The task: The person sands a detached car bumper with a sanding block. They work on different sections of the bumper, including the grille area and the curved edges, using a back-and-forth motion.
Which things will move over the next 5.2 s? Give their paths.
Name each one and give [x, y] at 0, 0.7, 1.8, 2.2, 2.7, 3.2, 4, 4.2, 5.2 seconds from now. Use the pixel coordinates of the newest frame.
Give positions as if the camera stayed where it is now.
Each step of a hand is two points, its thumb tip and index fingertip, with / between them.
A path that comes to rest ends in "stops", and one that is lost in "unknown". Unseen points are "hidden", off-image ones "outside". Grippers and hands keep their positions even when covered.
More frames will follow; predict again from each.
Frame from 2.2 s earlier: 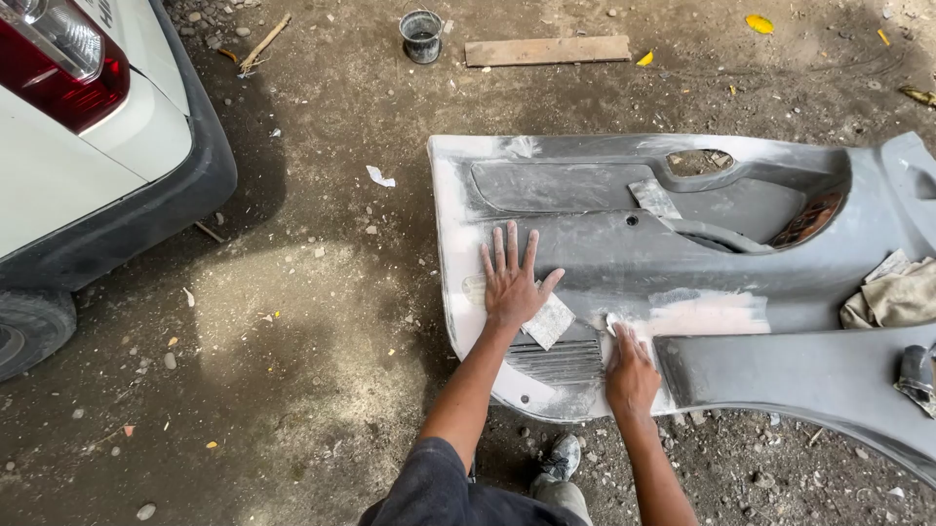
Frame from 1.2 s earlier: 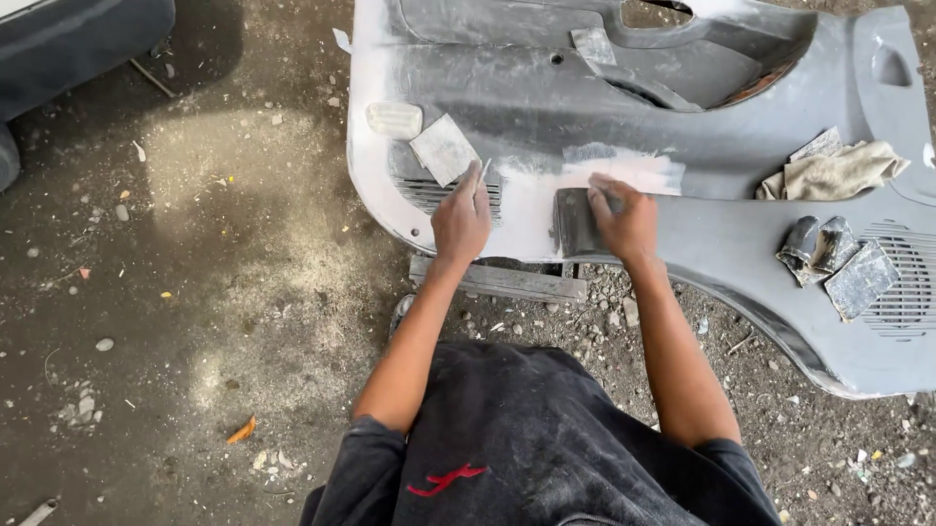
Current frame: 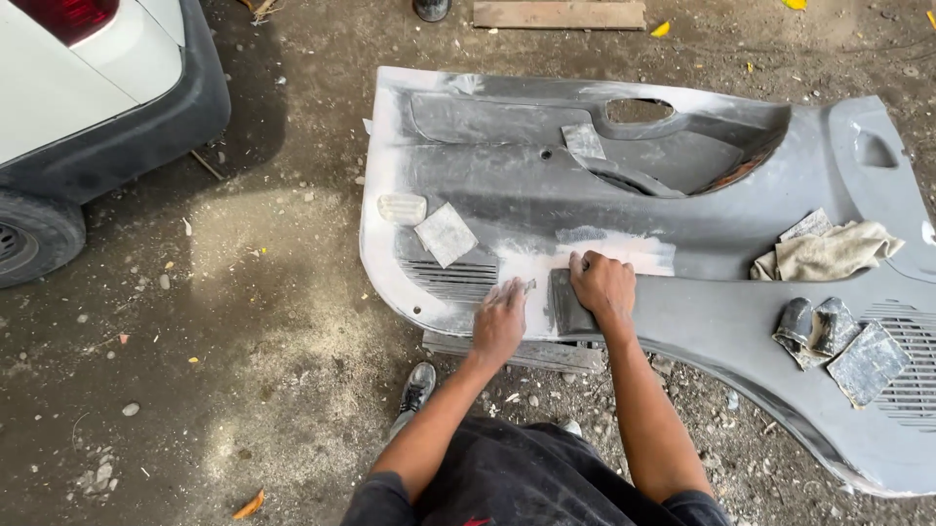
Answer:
small folded sandpaper piece: [513, 289] [517, 279] [516, 260] [524, 273] [515, 273] [516, 254] [518, 265] [523, 278] [489, 255]
left hand: [524, 296]/[522, 279] [518, 290]/[528, 274] [518, 277]/[536, 262] [526, 282]/[532, 266] [555, 316]/[533, 279] [549, 296]/[533, 260] [541, 291]/[533, 255] [541, 308]/[530, 272] [528, 294]/[511, 256]

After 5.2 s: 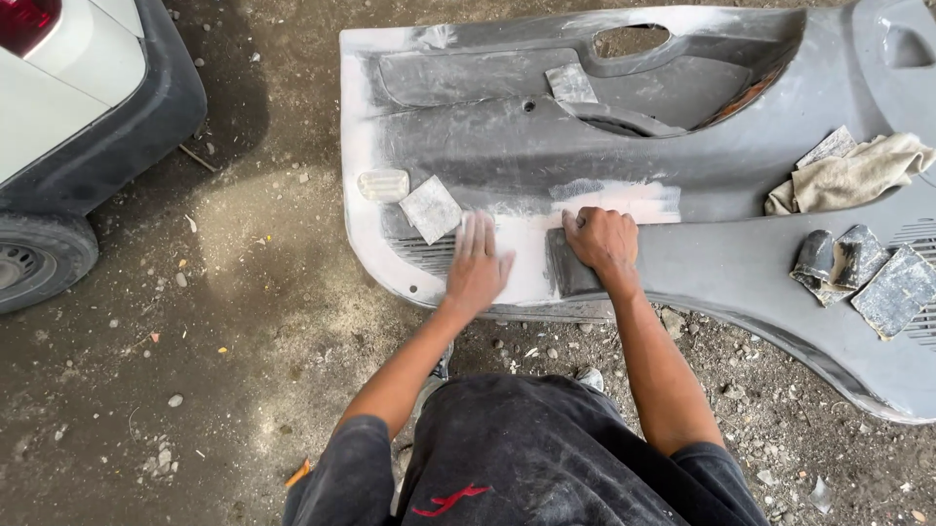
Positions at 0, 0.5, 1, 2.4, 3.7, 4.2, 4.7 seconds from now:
small folded sandpaper piece: [474, 221] [466, 231] [376, 254] [301, 358] [312, 354] [315, 355] [317, 340]
large square sandpaper sheet: [431, 209] [431, 209] [431, 209] [266, 389] [279, 380] [284, 380] [286, 363]
left hand: [519, 257]/[497, 219] [503, 257]/[477, 221] [419, 267]/[376, 243] [295, 380]/[298, 380] [305, 370]/[308, 372] [308, 373]/[314, 375] [309, 357]/[309, 354]
right hand: [565, 216]/[584, 239] [541, 230]/[566, 215] [475, 262]/[511, 210] [467, 212]/[461, 204] [483, 224]/[481, 217] [487, 224]/[488, 216] [536, 236]/[533, 246]

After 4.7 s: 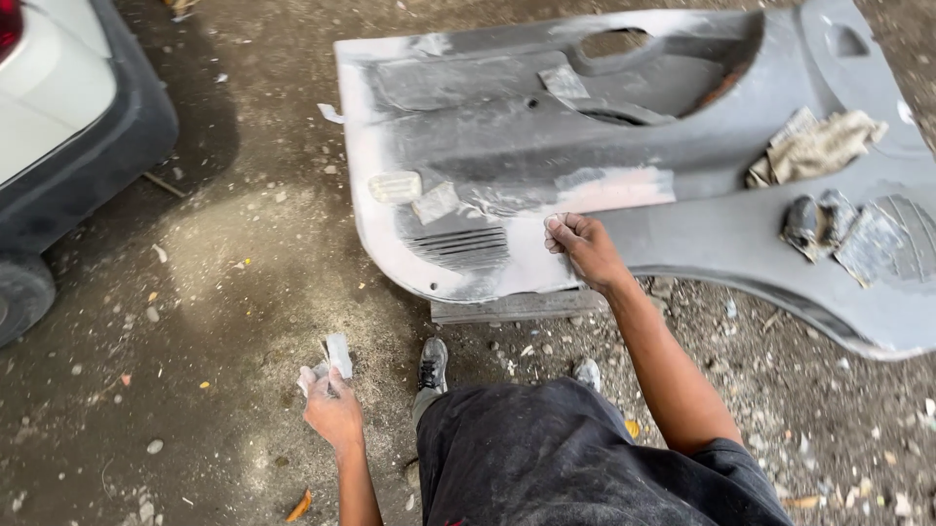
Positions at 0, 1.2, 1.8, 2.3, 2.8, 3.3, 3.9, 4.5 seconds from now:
small folded sandpaper piece: [338, 354] [410, 317] hidden hidden [490, 323] [528, 345] [596, 353] [717, 381]
large square sandpaper sheet: [313, 378] [381, 325] [440, 284] [454, 293] [484, 281] [477, 262] [446, 260] [461, 259]
left hand: [332, 371]/[331, 369] [407, 337]/[403, 338] [458, 307]/[442, 310] [466, 316]/[444, 295] [495, 344]/[477, 304] [521, 346]/[514, 337] [494, 271]/[488, 251] [493, 228]/[498, 218]
right hand: [550, 226]/[547, 237] [844, 361]/[840, 360] outside outside outside [691, 363]/[696, 376] [597, 356]/[596, 361] [720, 384]/[721, 394]

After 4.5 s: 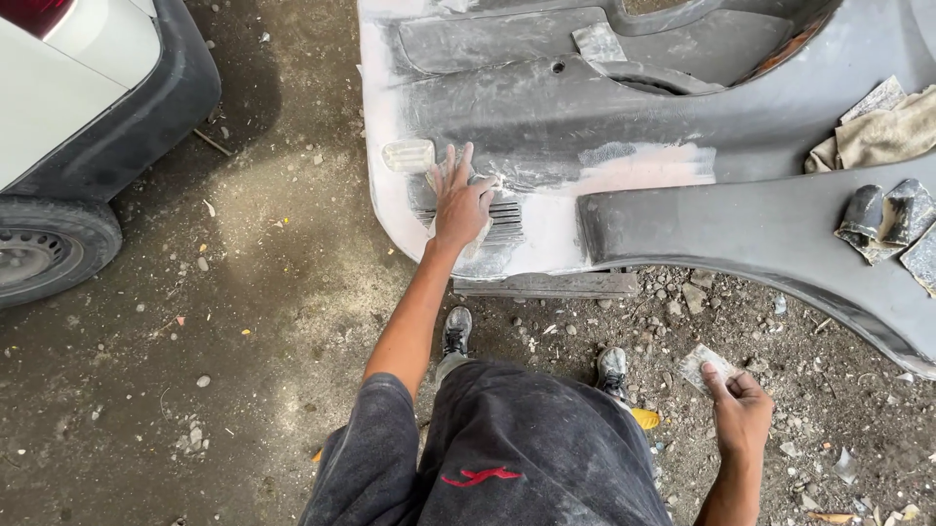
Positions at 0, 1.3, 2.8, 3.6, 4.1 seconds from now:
small folded sandpaper piece: [708, 370] [680, 338] [522, 216] [494, 224] [511, 256]
left hand: [492, 195]/[498, 184] [392, 245]/[412, 238] [465, 281]/[465, 295] [442, 265]/[453, 280] [448, 269]/[455, 275]
right hand: [710, 374]/[710, 383] [680, 341]/[695, 366] [533, 232]/[510, 216] [495, 241]/[475, 224] [512, 268]/[496, 252]

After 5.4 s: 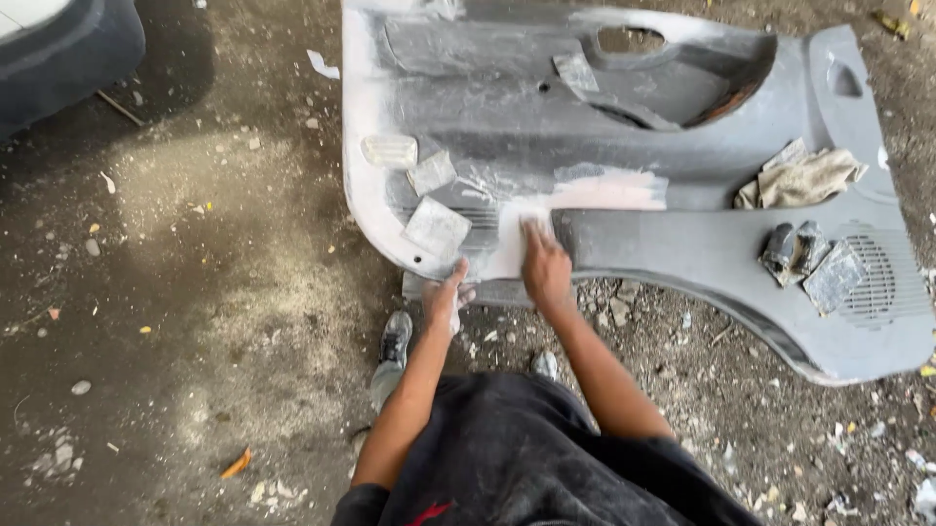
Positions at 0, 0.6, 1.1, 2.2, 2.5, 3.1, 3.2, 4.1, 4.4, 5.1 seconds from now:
small folded sandpaper piece: [532, 225] [622, 215] [622, 214] [618, 218] [616, 220] [561, 263] [556, 229] [548, 214] [547, 219] [547, 242]
left hand: [465, 266]/[456, 264] [529, 292]/[522, 226] [487, 309]/[502, 266] [553, 304]/[537, 259] [555, 249]/[551, 214] [535, 234]/[533, 202] [531, 240]/[529, 207] [524, 225]/[512, 192] stops
right hand: [541, 252]/[529, 228] [637, 220]/[626, 217] [638, 217]/[625, 214] [616, 220]/[617, 217] [615, 221]/[616, 216] [569, 261]/[563, 244] [563, 239]/[561, 218] [560, 235]/[555, 208] [556, 234]/[554, 213] [559, 260]/[552, 228]

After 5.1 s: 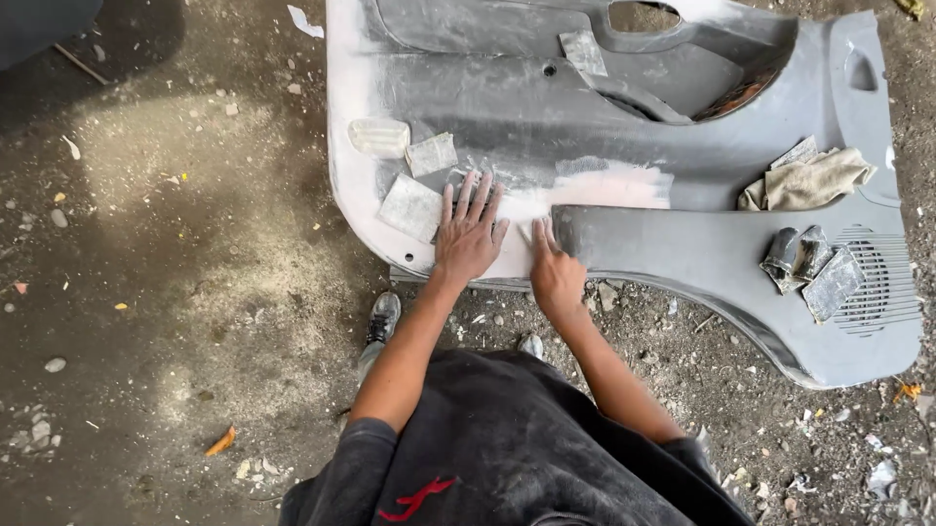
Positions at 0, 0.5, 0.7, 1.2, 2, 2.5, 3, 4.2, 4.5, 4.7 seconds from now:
small folded sandpaper piece: [535, 232] [529, 206] [528, 210] [561, 170] [535, 208] [536, 199] [536, 214] [521, 206] [519, 212] [592, 175]
left hand: [507, 221]/[499, 182] [505, 219]/[497, 179] [506, 219]/[497, 179] [504, 212]/[496, 173] [500, 216]/[494, 178] [500, 218]/[492, 179] [499, 212]/[492, 173] [496, 218]/[483, 178] stops
right hand: [546, 252]/[541, 217] [543, 221]/[541, 189] [544, 233]/[541, 203] [564, 180]/[563, 168] [547, 222]/[549, 222] [554, 230]/[552, 222] [548, 235]/[543, 220] [540, 243]/[536, 219] [538, 228]/[530, 209] [591, 190]/[593, 179]

